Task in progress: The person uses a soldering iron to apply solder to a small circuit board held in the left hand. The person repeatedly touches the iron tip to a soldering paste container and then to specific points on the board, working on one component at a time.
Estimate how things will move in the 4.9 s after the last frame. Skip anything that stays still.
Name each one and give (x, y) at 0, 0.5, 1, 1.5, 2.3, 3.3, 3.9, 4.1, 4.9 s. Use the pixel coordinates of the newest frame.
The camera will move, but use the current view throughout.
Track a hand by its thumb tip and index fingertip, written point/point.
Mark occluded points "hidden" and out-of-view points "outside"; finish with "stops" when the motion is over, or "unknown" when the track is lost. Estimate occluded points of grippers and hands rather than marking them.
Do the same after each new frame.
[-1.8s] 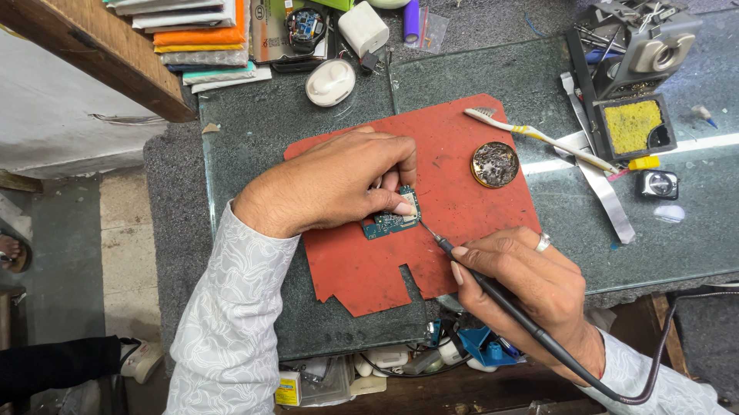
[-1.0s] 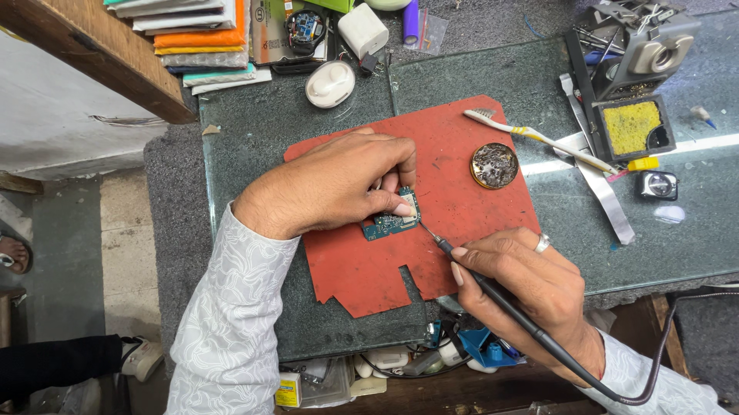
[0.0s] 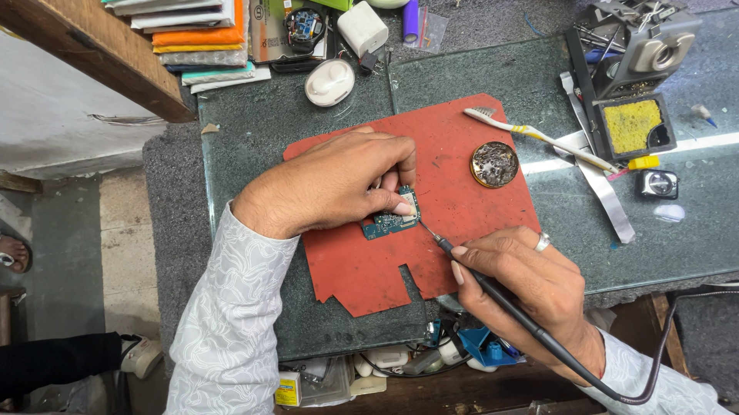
small blue-green circuit board: (394, 219) (393, 219) (393, 219) (397, 219) (405, 232) stops
black corded soldering iron: (503, 301) (503, 301) (504, 304) (529, 296) (512, 295) (506, 299) (506, 299) (506, 299) (586, 294)
left hand: (410, 211)/(396, 184) (409, 210)/(397, 186) (410, 211)/(396, 185) (415, 203)/(403, 172) (410, 203)/(397, 199) (414, 208)/(396, 201) (410, 207)/(397, 200) (410, 207)/(397, 202) (415, 204)/(405, 204)
right hand: (456, 265)/(461, 256) (456, 265)/(461, 256) (459, 268)/(464, 259) (486, 264)/(493, 240) (466, 259)/(467, 246) (458, 260)/(459, 247) (457, 262)/(459, 248) (457, 262)/(459, 249) (549, 240)/(553, 218)

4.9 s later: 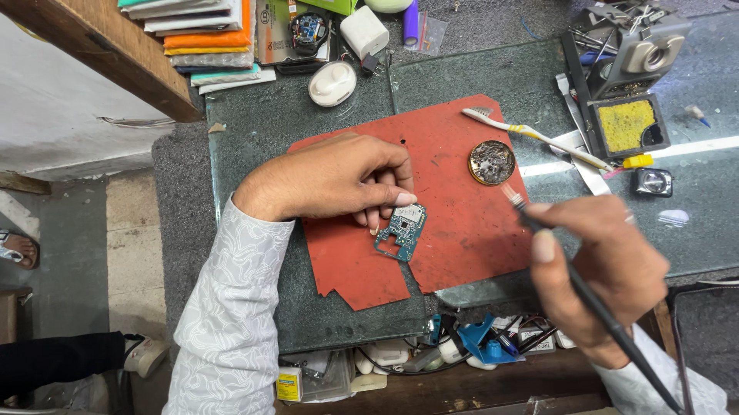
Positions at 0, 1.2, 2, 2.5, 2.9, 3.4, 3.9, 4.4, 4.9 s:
small blue-green circuit board: (402, 231) (406, 214) (405, 213) (403, 211) (402, 210) (398, 211) stops
black corded soldering iron: (577, 282) (572, 250) (558, 247) (535, 269) (528, 283) (530, 286) (620, 285) (686, 217) (670, 223)
left hand: (413, 199)/(403, 200) (421, 199)/(413, 180) (418, 203)/(417, 185) (409, 196)/(417, 181) (419, 188)/(413, 178) stops
right hand: (541, 231)/(545, 210) (520, 201)/(518, 183) (504, 210)/(512, 188) (487, 233)/(486, 214) (488, 250)/(488, 221) (489, 243)/(493, 226) (570, 213)/(579, 195) (647, 173)/(656, 153) (643, 187)/(647, 170)

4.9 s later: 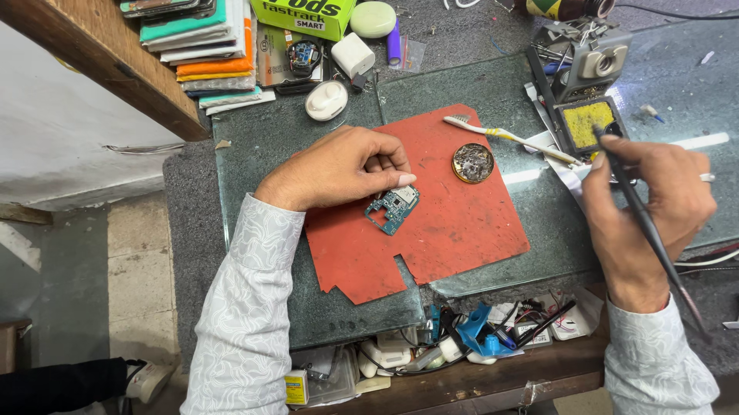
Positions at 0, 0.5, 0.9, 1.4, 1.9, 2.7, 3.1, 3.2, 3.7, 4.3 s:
black corded soldering iron: (634, 202) (636, 201) (646, 200) (652, 198) (639, 195) (655, 201) (659, 200) (654, 197) (642, 190) (656, 193)
right hand: (608, 173)/(609, 158) (610, 170)/(610, 154) (618, 171)/(619, 161) (615, 151)/(621, 158) (609, 147)/(615, 155) (621, 146)/(622, 155) (627, 146)/(627, 156) (624, 147)/(625, 152) (614, 143)/(612, 150) (627, 142)/(623, 153)

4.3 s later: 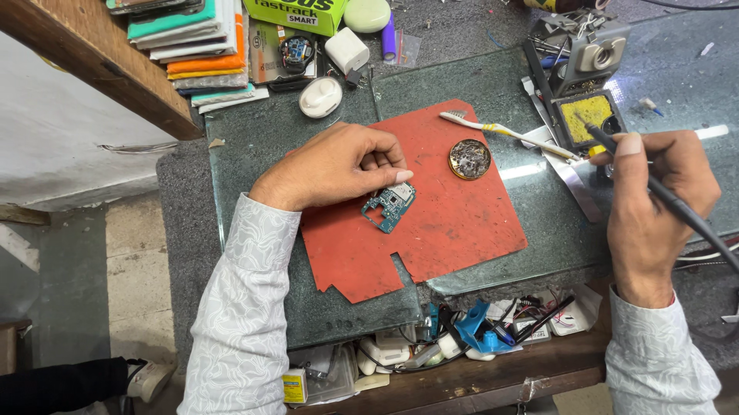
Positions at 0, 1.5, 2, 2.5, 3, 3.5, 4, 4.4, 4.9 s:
black corded soldering iron: (657, 188) (600, 160) (561, 179) (551, 204) (538, 222) (534, 220) (537, 225) (530, 239) (475, 278)
left hand: (408, 181)/(399, 174) (405, 179)/(398, 173) (405, 179)/(398, 174) (408, 180)/(397, 175) (410, 178)/(398, 174) (404, 192)/(401, 178) (393, 194)/(405, 176) (396, 197)/(397, 182) (399, 201)/(385, 185)
right hand: (627, 136)/(623, 148) (542, 152)/(541, 144) (499, 165)/(499, 154) (489, 185)/(491, 171) (483, 193)/(488, 180) (483, 192)/(485, 178) (483, 193)/(485, 178) (473, 204)/(479, 194) (427, 250)/(425, 234)

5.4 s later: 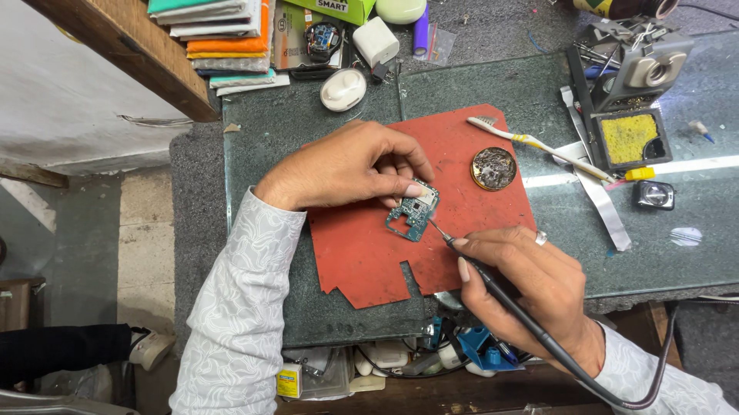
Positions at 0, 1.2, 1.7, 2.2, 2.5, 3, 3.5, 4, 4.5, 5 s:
black corded soldering iron: (507, 302) (503, 300) (504, 302) (506, 299) (504, 301) (504, 300) (497, 300) (490, 297) stops
left hand: (424, 195)/(425, 183) (430, 207)/(412, 184) stops

